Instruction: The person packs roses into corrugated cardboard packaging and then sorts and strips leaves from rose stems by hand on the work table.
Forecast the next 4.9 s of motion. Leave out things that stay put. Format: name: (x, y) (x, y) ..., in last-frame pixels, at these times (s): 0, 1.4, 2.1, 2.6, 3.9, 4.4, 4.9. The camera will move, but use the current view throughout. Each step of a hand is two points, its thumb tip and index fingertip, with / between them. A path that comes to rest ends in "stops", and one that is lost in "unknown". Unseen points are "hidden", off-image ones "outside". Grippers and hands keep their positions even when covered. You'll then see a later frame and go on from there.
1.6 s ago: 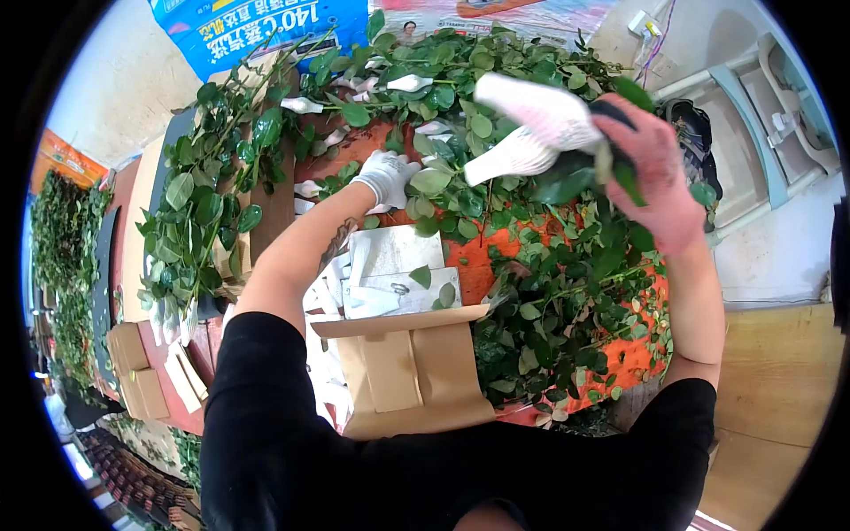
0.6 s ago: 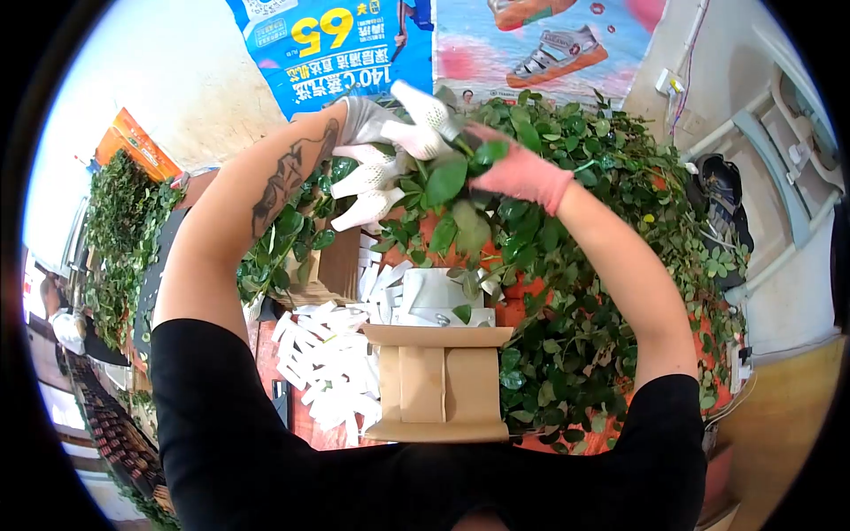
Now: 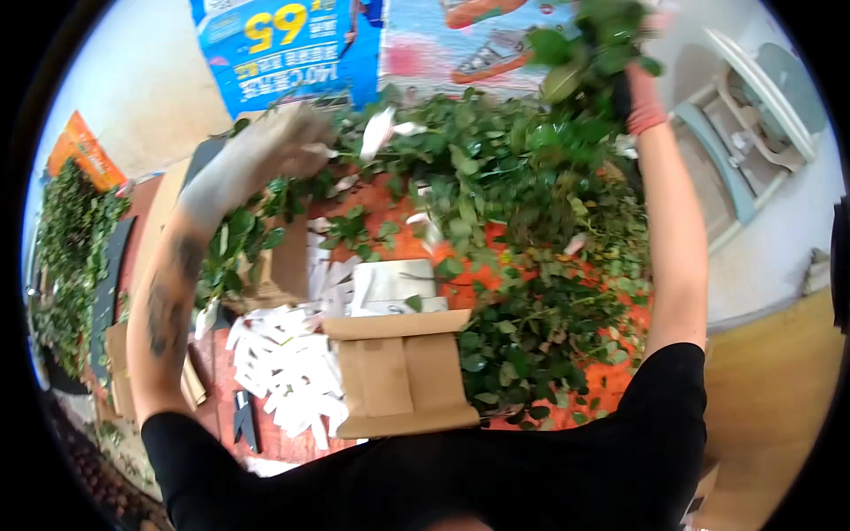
bunch of leafy roses: (587, 73) (761, 129) (774, 295) (787, 310) (479, 367) (442, 369) (444, 365)
white mesh bud sleeve: hidden hidden hidden hidden (397, 382) (377, 404) (389, 402)
left hand: (293, 120)/(327, 129) (407, 235)/(419, 214) (460, 225)/(472, 217) (448, 173)/(446, 136) (393, 443)/(383, 424) (358, 385)/(354, 371) (377, 399)/(383, 380)

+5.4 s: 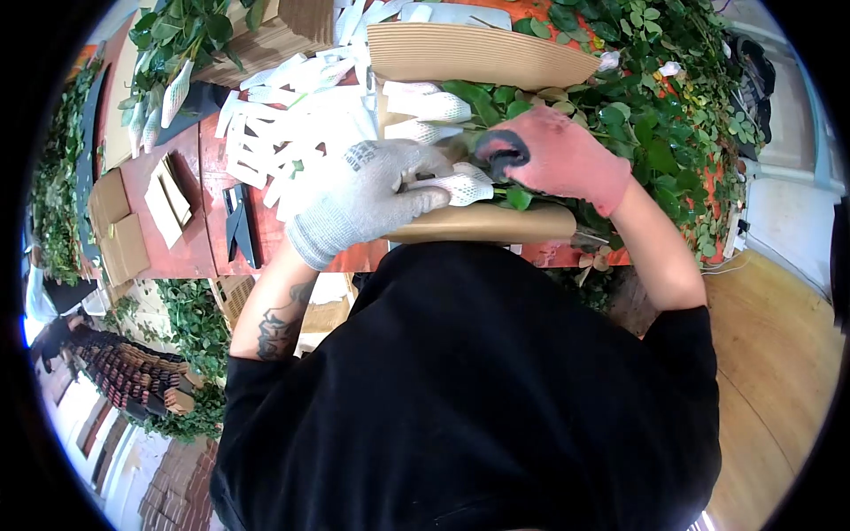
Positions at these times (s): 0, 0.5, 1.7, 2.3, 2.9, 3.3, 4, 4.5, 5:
bunch of leafy roses: (558, 139) (545, 134) (530, 132) (529, 128) (530, 123) (518, 119) (530, 136) (529, 122) (526, 126)
white mesh bud sleeve: hidden hidden (426, 148) (426, 148) (429, 153) (418, 166) (407, 166) hidden hidden
left hand: (440, 190)/(441, 168) (422, 190)/(426, 179) (393, 160)/(390, 155) (419, 155)/(399, 145) (439, 235)/(437, 196) (440, 233)/(434, 202) (365, 173)/(366, 165) (458, 238)/(449, 205) (412, 172)/(416, 149)
right hand: (504, 169)/(493, 156) (491, 181)/(487, 156) (478, 187)/(467, 168) (483, 187)/(458, 160) (478, 178)/(468, 152) (465, 172)/(461, 151) (474, 168)/(462, 151) (475, 175)/(473, 159) (469, 177)/(469, 154)

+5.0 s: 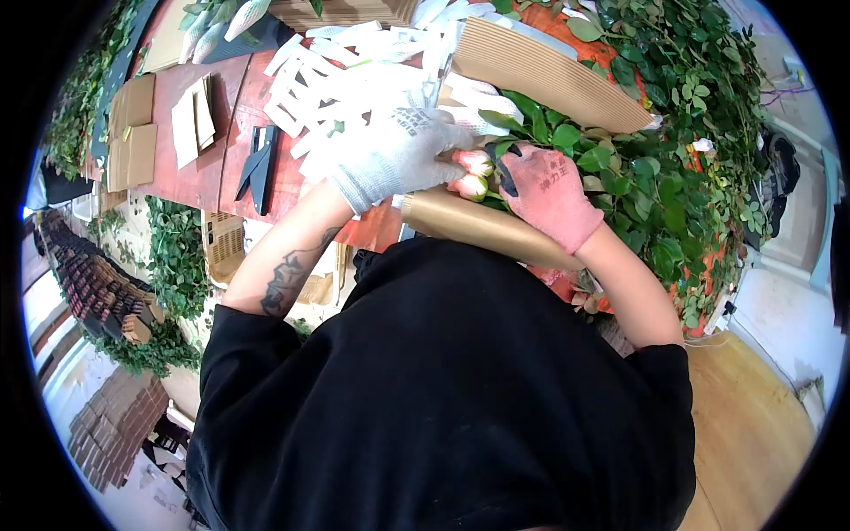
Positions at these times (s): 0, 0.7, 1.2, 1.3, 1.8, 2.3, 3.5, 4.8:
bunch of leafy roses: (571, 157) (569, 156) (573, 158) (575, 162) (577, 159) (581, 168) (587, 182) (596, 175)
left hand: (457, 165)/(467, 145) (369, 206)/(367, 198) (456, 156)/(455, 149) (405, 143)/(404, 134) (487, 239)/(480, 192) (489, 237)/(475, 195) (448, 133)/(452, 120) (502, 204)/(480, 166)
right hand: (506, 187)/(511, 166) (506, 183)/(511, 167) (506, 184)/(512, 169) (507, 182)/(513, 170) (512, 165)/(510, 138) (529, 164)/(520, 138) (526, 164)/(516, 141) (521, 144)/(523, 108)

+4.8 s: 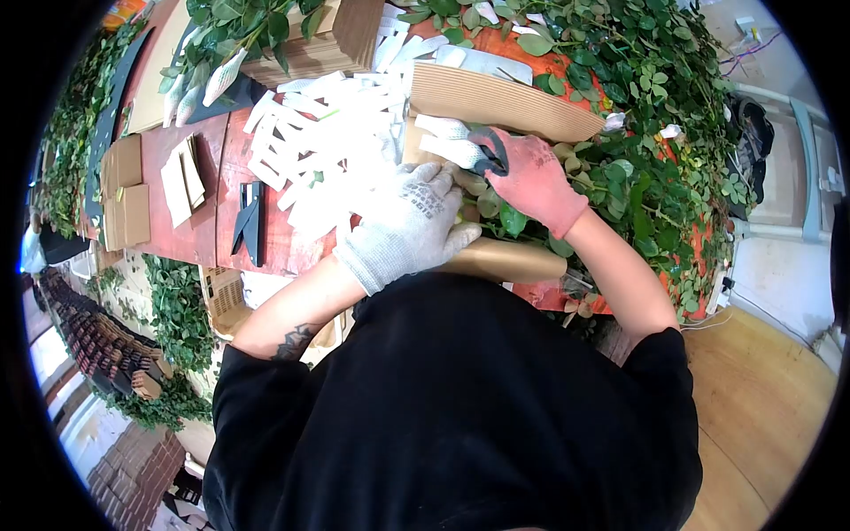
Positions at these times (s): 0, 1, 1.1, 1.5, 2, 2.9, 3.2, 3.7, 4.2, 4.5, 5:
white mesh bud sleeve: (442, 127) (442, 127) (442, 127) (440, 127) (444, 129) (442, 129) (406, 125) hidden hidden hidden hidden
left hand: (472, 230)/(448, 198) (353, 147)/(354, 127) (398, 183)/(398, 154) (461, 226)/(460, 189) (456, 209)/(462, 168) (430, 130)/(418, 135) (378, 127)/(374, 132) (460, 200)/(463, 160) (450, 164)/(460, 154) (430, 141)/(454, 130) (419, 159)/(462, 152)
right hand: (485, 170)/(481, 136) (486, 167)/(481, 143) (486, 165)/(481, 145) (482, 164)/(482, 146) (495, 151)/(484, 130) (488, 141)/(482, 117) (490, 142)/(485, 122) (489, 146)/(480, 127) (504, 158)/(500, 139) (484, 166)/(486, 151) (481, 183)/(483, 171)

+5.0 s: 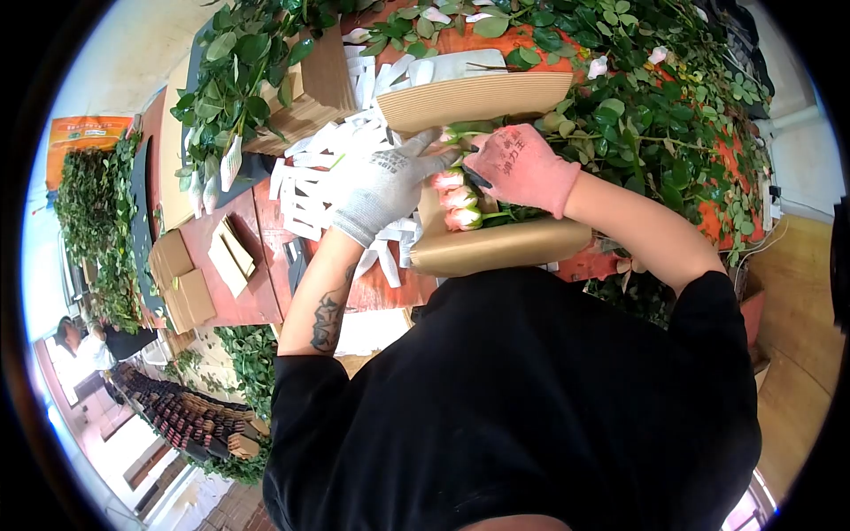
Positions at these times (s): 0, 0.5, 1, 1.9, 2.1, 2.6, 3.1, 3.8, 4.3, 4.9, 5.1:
bunch of leafy roses: (551, 162) (540, 161) (542, 161) (523, 155) (525, 152) (529, 154) (612, 155) stops
left hand: (417, 175)/(453, 155) (453, 182)/(463, 144) (454, 197)/(460, 142) (405, 200)/(403, 201) (421, 203)/(413, 169) (429, 219)/(421, 162) (405, 252)/(397, 224) (405, 317)/(429, 300) (410, 183)/(374, 149) (417, 139)/(411, 136) (355, 189)/(357, 169)
right hand: (482, 176)/(480, 165) (491, 203)/(495, 187) (492, 216)/(492, 200) (491, 218)/(482, 204) (491, 219)/(482, 204) (491, 218)/(481, 206) (511, 211)/(499, 187) (553, 272)/(523, 238) (506, 144)/(497, 117) (488, 200)/(457, 163) (486, 205)/(446, 160)

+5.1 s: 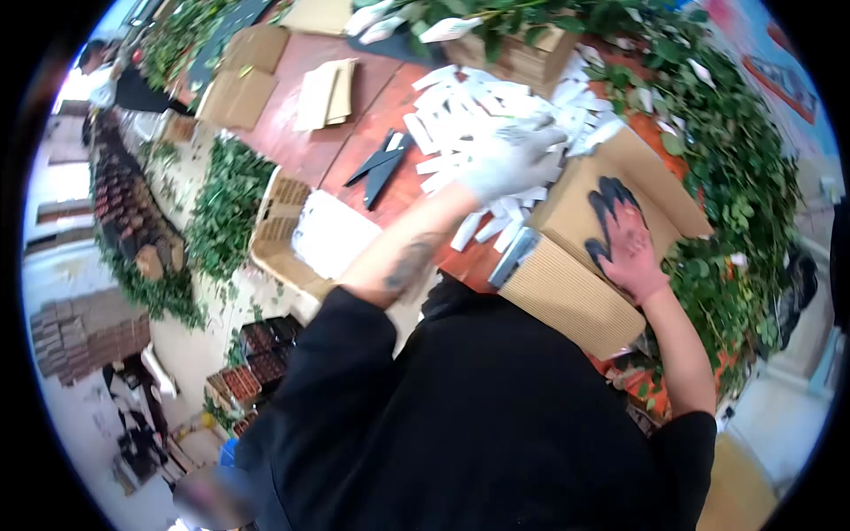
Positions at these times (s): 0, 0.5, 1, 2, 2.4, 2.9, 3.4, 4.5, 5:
large corrugated cardboard wrapper: (600, 236) (599, 236) (603, 240) (604, 241) (617, 236) (615, 207) (622, 232) (632, 231) (653, 221)
black plier stapler: (380, 166) (397, 181) (392, 147) (562, 113) (429, 135) (369, 174) stops
small cardboard insert: hidden hidden hidden hidden hidden (317, 91) (308, 88) (607, 223) (611, 230)
left hand: (533, 155)/(548, 144) (376, 206)/(402, 184) (401, 163)/(400, 116) (568, 109)/(562, 80) (444, 155)/(452, 113) (357, 121)/(323, 94) (326, 91)/(323, 79) (579, 280)/(593, 251) (580, 278)/(586, 252)
right hand: (594, 254)/(598, 201) (599, 258)/(604, 206) (589, 246)/(599, 199) (589, 242)/(595, 197) (577, 300)/(600, 250) (582, 286)/(591, 252) (586, 292)/(615, 246) (625, 230)/(624, 240) (618, 241)/(622, 205)

